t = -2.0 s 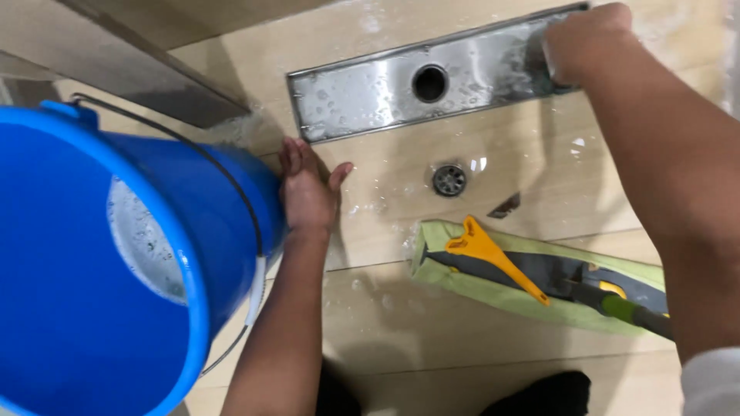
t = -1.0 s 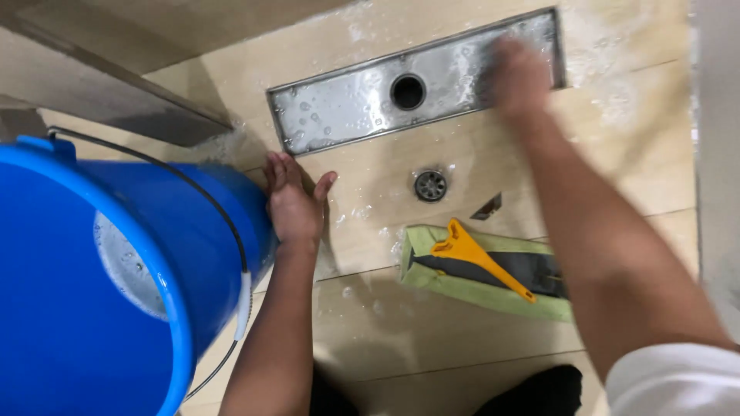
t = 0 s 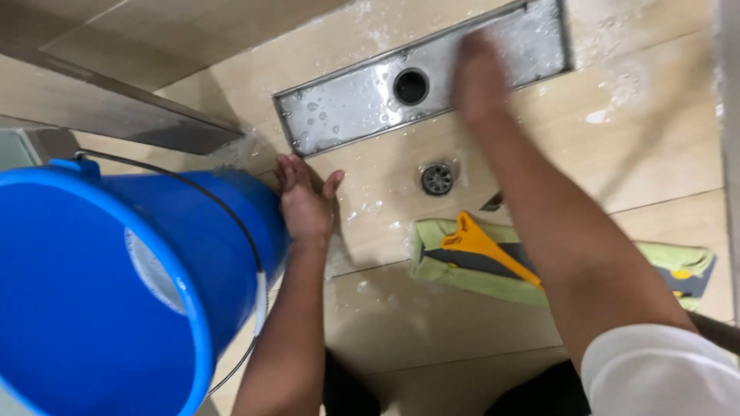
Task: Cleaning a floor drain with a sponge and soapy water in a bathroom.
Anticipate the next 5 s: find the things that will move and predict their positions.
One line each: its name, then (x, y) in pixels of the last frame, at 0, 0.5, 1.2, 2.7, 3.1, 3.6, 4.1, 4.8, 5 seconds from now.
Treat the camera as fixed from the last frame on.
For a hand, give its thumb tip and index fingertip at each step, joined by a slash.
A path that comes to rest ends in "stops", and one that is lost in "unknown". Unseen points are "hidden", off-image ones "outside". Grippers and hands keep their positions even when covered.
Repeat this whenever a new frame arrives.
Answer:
green scouring sponge: (460, 76) (461, 64) (314, 114) (598, 26) outside (569, 14) outside (405, 40) outside
right hand: (480, 45)/(474, 42) (449, 66)/(446, 53) (339, 119)/(326, 105) (586, 59)/(585, 51) outside (564, 41)/(572, 13) outside (449, 33)/(442, 16) outside

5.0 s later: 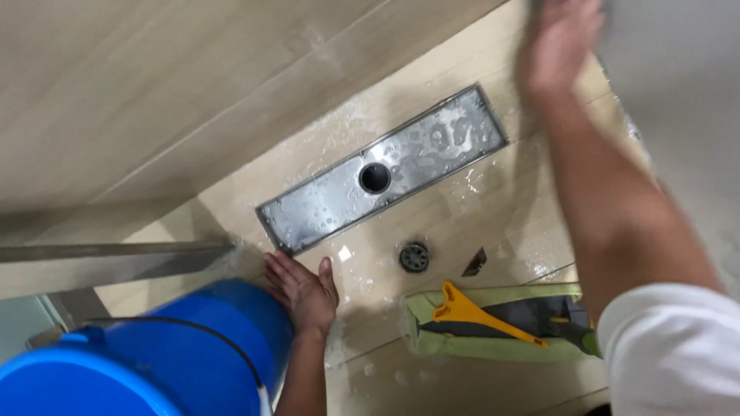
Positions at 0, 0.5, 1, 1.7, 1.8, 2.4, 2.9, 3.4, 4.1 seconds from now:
green scouring sponge: (536, 12) (575, 2) (564, 19) (557, 147) (502, 147) (559, 191) (462, 186) (486, 124) (262, 156)
left hand: (327, 259)/(275, 251) (333, 255)/(282, 245) (329, 258)/(279, 249) (327, 263)/(274, 256) (327, 262)/(274, 254) (326, 260)/(285, 249) (326, 260)/(291, 242) (327, 262)/(293, 244) (312, 281)/(263, 277)
right hand: (539, 21)/(538, 11) (573, 12)/outside (561, 48)/(577, 14) (506, 154)/(546, 136) (478, 160)/(505, 131) (494, 181)/(532, 165) (437, 195)/(460, 160) (462, 142)/(484, 108) (259, 189)/(248, 148)

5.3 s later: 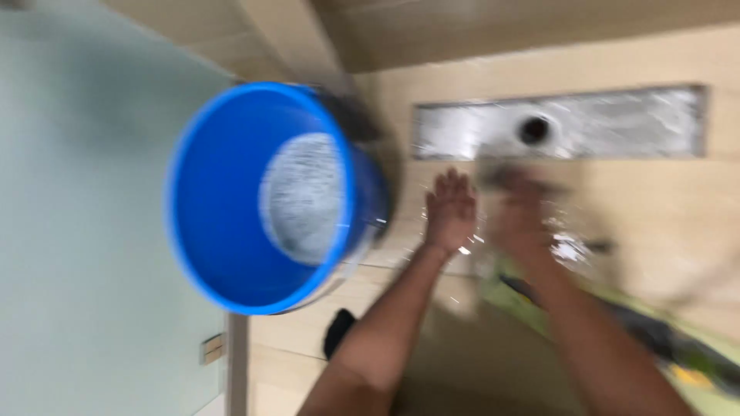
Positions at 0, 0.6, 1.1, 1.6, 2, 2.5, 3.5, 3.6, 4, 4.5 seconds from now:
green scouring sponge: (515, 181) (599, 138) (628, 165) (326, 185) (338, 212) (481, 80) (557, 90) (548, 81) (648, 78) (517, 95)
round metal drain strainer: (547, 219) (547, 219) (508, 185) (538, 194) (510, 178) (485, 101) (523, 71) (524, 69) (503, 68) (528, 70)
left hand: (471, 195)/(460, 175) (550, 236)/(531, 186) (500, 160)/(505, 169) (538, 181)/(547, 183) (517, 178)/(527, 173) (479, 80)/(497, 71) (492, 45)/(499, 50) (492, 45)/(503, 49) (476, 56)/(496, 52) (497, 57)/(515, 64)
right hand: (496, 213)/(491, 186) (590, 170)/(603, 137) (636, 173)/(631, 167) (345, 178)/(336, 173) (315, 221)/(318, 215) (503, 91)/(488, 76) (543, 95)/(546, 66) (549, 88)/(555, 65) (642, 103)/(631, 86) (521, 85)/(525, 76)

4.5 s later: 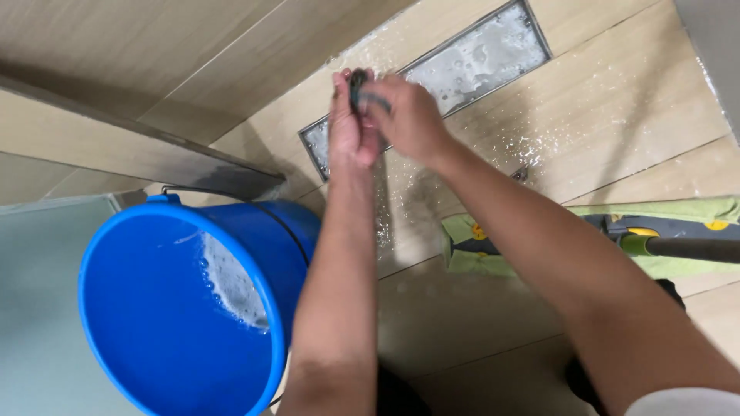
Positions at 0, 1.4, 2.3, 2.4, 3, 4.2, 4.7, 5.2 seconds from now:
green scouring sponge: (375, 103) (393, 111) (347, 133) (351, 130) (381, 111) (369, 127) (372, 138) (378, 169)
round metal drain strainer: (358, 89) (374, 101) (340, 118) (342, 123) hidden (351, 144) (355, 151) (360, 159)
blue plastic bucket: (194, 306) (194, 306) (194, 306) (194, 306) (194, 306) (237, 285) (238, 312) (231, 306)
left hand: (339, 78)/(359, 76) (355, 73)/(369, 77) (324, 94)/(338, 102) (326, 97)/(340, 106) (368, 129)/(343, 103) (167, 354)/(174, 360) (161, 343)/(169, 359) (146, 346)/(151, 362)
right hand: (372, 93)/(371, 83) (381, 108)/(384, 97) (355, 130)/(352, 118) (357, 127)/(355, 116) (367, 117)/(365, 84) (358, 143)/(362, 140) (363, 153)/(360, 138) (363, 157)/(349, 153)

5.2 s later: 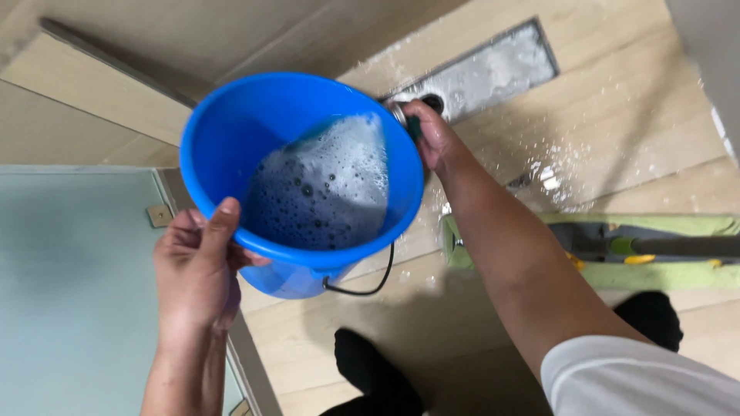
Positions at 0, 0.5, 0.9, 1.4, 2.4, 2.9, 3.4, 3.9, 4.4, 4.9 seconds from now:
green scouring sponge: (414, 125) (406, 100) (414, 108) (419, 104) (429, 75) (465, 23) (421, 46) (403, 78) (422, 83) (412, 60)
round metal drain strainer: (399, 114) (392, 106) (397, 113) (400, 113) (434, 96) (455, 51) (413, 66) (395, 76) (398, 77) (402, 87)
blue plastic bucket: (303, 179) (307, 185) (304, 181) (306, 175) (278, 204) (262, 205) stops
left hand: (224, 205)/(222, 225) (234, 199)/(233, 218) (230, 193)/(227, 214) (228, 183)/(223, 203) (179, 273)/(190, 279) (203, 244)/(166, 237) (388, 48)/(420, 48) (384, 68)/(402, 68) (378, 64)/(391, 62) (382, 79)/(390, 72)
right hand: (402, 111)/(389, 109) (398, 116)/(398, 99) (407, 115)/(405, 99) (400, 107)/(396, 104) (437, 90)/(430, 77) (454, 38)/(453, 28) (443, 47)/(434, 23) (414, 76)/(415, 70) (416, 76)/(431, 80) (401, 83)/(411, 75)

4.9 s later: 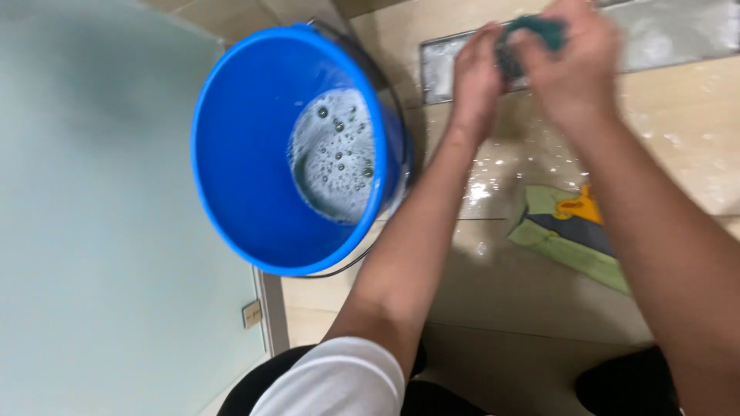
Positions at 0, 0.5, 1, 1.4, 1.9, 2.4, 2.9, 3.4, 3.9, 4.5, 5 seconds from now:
green scouring sponge: (536, 31) (517, 68) (518, 39) (531, 30) (555, 44) (547, 43) (549, 48) (529, 73) (605, 45) (699, 11) (586, 30)
round metal drain strainer: (510, 55) (494, 56) (495, 55) (502, 53) (491, 26) (517, 47) (516, 38) (512, 39) (525, 22) (511, 12) (536, 81)
left hand: (490, 39)/(504, 33) (481, 24)/(503, 35) (494, 22)/(513, 34) (488, 9)/(508, 25) outside/(493, 4) outside/(515, 22) outside/(516, 16) outside/(516, 22) outside/(539, 7) outside (565, 44)/(558, 51)
right hand: (510, 55)/(527, 50) (515, 62)/(532, 52) (515, 57)/(530, 46) (528, 35)/(547, 30) (521, 55)/(526, 46) (532, 47)/(548, 38) (543, 52)/(552, 33) (518, 84)/(520, 62) (522, 106)/(506, 91) (686, 10)/(695, 14) outside

